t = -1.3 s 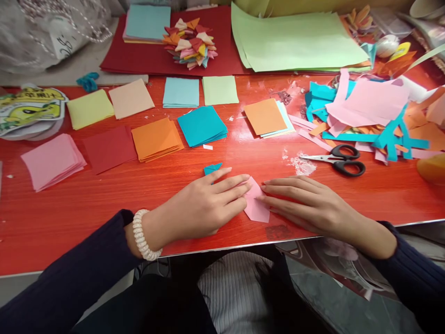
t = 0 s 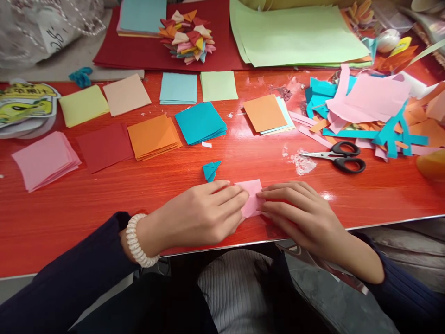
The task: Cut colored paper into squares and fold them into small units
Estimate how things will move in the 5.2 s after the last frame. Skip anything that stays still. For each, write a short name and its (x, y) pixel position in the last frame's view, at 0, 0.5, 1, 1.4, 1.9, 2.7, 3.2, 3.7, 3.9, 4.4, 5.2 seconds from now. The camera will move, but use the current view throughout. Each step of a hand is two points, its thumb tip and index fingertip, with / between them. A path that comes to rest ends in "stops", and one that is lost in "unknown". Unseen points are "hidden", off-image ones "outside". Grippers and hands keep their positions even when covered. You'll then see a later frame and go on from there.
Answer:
folded pink paper piece: (250, 198) (249, 197) (249, 196) (249, 195) (249, 195) (252, 196) (250, 195) (248, 195) (249, 194) (251, 190) (250, 187)
left hand: (237, 217)/(238, 209) (236, 227)/(245, 215) (235, 228)/(253, 214) (234, 227)/(252, 212) (234, 224)/(247, 211) (235, 225)/(248, 210) (238, 219)/(244, 210) (240, 221)/(246, 208) (239, 213)/(245, 206) (243, 201)/(243, 192) (251, 186)/(236, 192)
right hand: (270, 211)/(259, 210) (264, 209)/(260, 207) (262, 207)/(258, 206) (263, 206)/(260, 206) (259, 204)/(262, 207) (274, 222)/(259, 208) (272, 223)/(256, 209) (270, 212)/(253, 205) (271, 211)/(252, 207) (265, 199)/(256, 198) (260, 185)/(260, 185)

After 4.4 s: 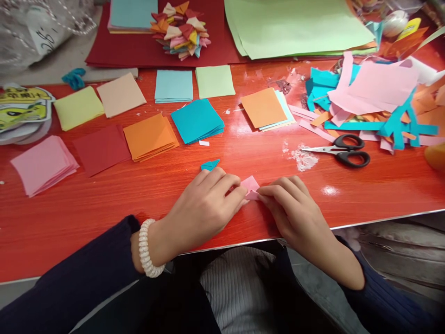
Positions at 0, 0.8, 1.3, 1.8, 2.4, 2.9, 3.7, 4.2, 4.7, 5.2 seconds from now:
left hand: (241, 201)/(242, 191) (250, 185)/(235, 191) (242, 184)/(234, 192) (238, 184)/(231, 193) (238, 183)/(232, 193) (239, 184)/(232, 194) (249, 196)/(246, 183) (258, 233)/(259, 201) (258, 232)/(255, 200) (249, 233)/(253, 199)
right hand: (265, 197)/(255, 197) (259, 183)/(259, 183) (257, 185)/(260, 182) (271, 200)/(262, 183) (267, 207)/(260, 184) (267, 209)/(261, 186) (266, 208)/(256, 194) (268, 209)/(257, 193) (270, 208)/(256, 193) (275, 206)/(262, 192)

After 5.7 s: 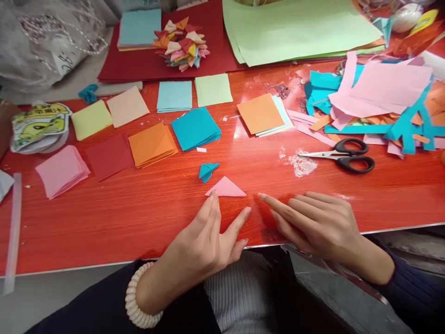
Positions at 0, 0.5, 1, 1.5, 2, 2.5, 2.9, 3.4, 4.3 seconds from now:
folded pink paper piece: (225, 188) (227, 190) (233, 192) (212, 223) (244, 222) (264, 180) (233, 157) (243, 165) (240, 158)
left hand: (241, 242)/(248, 205) (226, 236)/(212, 198) (233, 221)/(240, 194) (201, 235)/(211, 221) (227, 229)/(237, 221) (258, 180)/(278, 164) (227, 159)/(243, 138) (243, 173)/(258, 144) (225, 155)/(239, 150)
right hand: (269, 215)/(258, 196) (256, 214)/(243, 196) (256, 213)/(242, 197) (258, 215)/(244, 199) (271, 213)/(253, 187) (274, 199)/(257, 156) (243, 179)/(229, 119) (252, 152)/(244, 141) (247, 153)/(241, 159)

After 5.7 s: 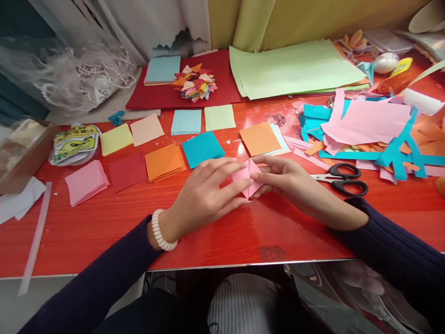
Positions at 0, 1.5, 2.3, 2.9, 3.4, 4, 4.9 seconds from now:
folded pink paper piece: (248, 178) (238, 194) (251, 203) (247, 195) (246, 194) stops
left hand: (245, 197)/(252, 179) (245, 183)/(242, 185) (242, 196)/(231, 201) (239, 197)/(243, 187) (241, 196)/(244, 185) (239, 200)/(245, 192) (237, 202)/(249, 195)
right hand: (251, 174)/(245, 166) (241, 192)/(247, 208) (248, 192)/(253, 189) (249, 196)/(252, 184) (255, 192)/(251, 192) (257, 194)/(252, 195) (259, 198)/(251, 196)

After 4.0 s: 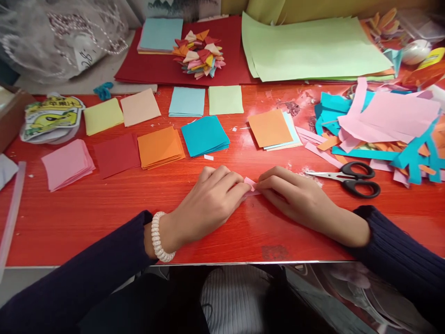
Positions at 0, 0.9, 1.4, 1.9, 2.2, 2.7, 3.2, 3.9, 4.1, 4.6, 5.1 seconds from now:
folded pink paper piece: (250, 186) (250, 187) (248, 187) (250, 187) (250, 187) (254, 189) (261, 184) (257, 184) (254, 183) (260, 178) (252, 174)
left hand: (244, 196)/(250, 187) (242, 198)/(254, 191) (240, 202)/(252, 193) (240, 206)/(255, 197) (242, 205)/(255, 196) (247, 200)/(249, 186) (260, 191)/(258, 183) (270, 162)/(257, 171) (268, 165)/(260, 162) (263, 192)/(283, 169) (260, 184)/(263, 170)
right hand: (264, 190)/(258, 191) (266, 195)/(256, 191) (268, 194)/(253, 189) (267, 195)/(257, 187) (269, 194)/(261, 185) (265, 193)/(261, 188) (261, 186)/(262, 189) (259, 189)/(252, 197) (256, 191)/(248, 198) (259, 184)/(250, 185) (261, 181)/(246, 176)

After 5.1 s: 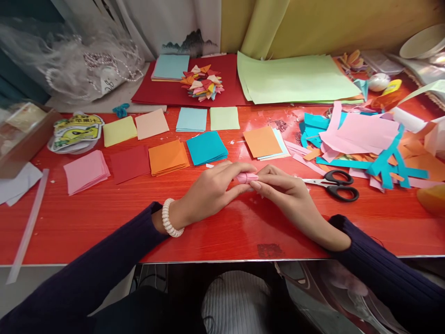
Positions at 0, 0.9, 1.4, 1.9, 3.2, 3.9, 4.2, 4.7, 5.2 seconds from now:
folded pink paper piece: (247, 178) (246, 176) (246, 182) (251, 177) (249, 181) (251, 192) (249, 193) (249, 190) (247, 189)
left hand: (253, 186)/(256, 175) (255, 174)/(249, 177) (250, 172)/(247, 183) (252, 179)/(254, 170) (250, 182)/(251, 186) (237, 194)/(247, 190) (238, 195)/(246, 191) (238, 189)/(253, 184) (246, 186)/(245, 191)
right hand: (254, 184)/(242, 180) (253, 184)/(242, 174) (251, 180)/(241, 191) (257, 173)/(250, 194) (247, 192)/(247, 200) (253, 188)/(249, 198) (251, 188)/(246, 196) (250, 191)/(245, 197) (248, 194)/(240, 195)

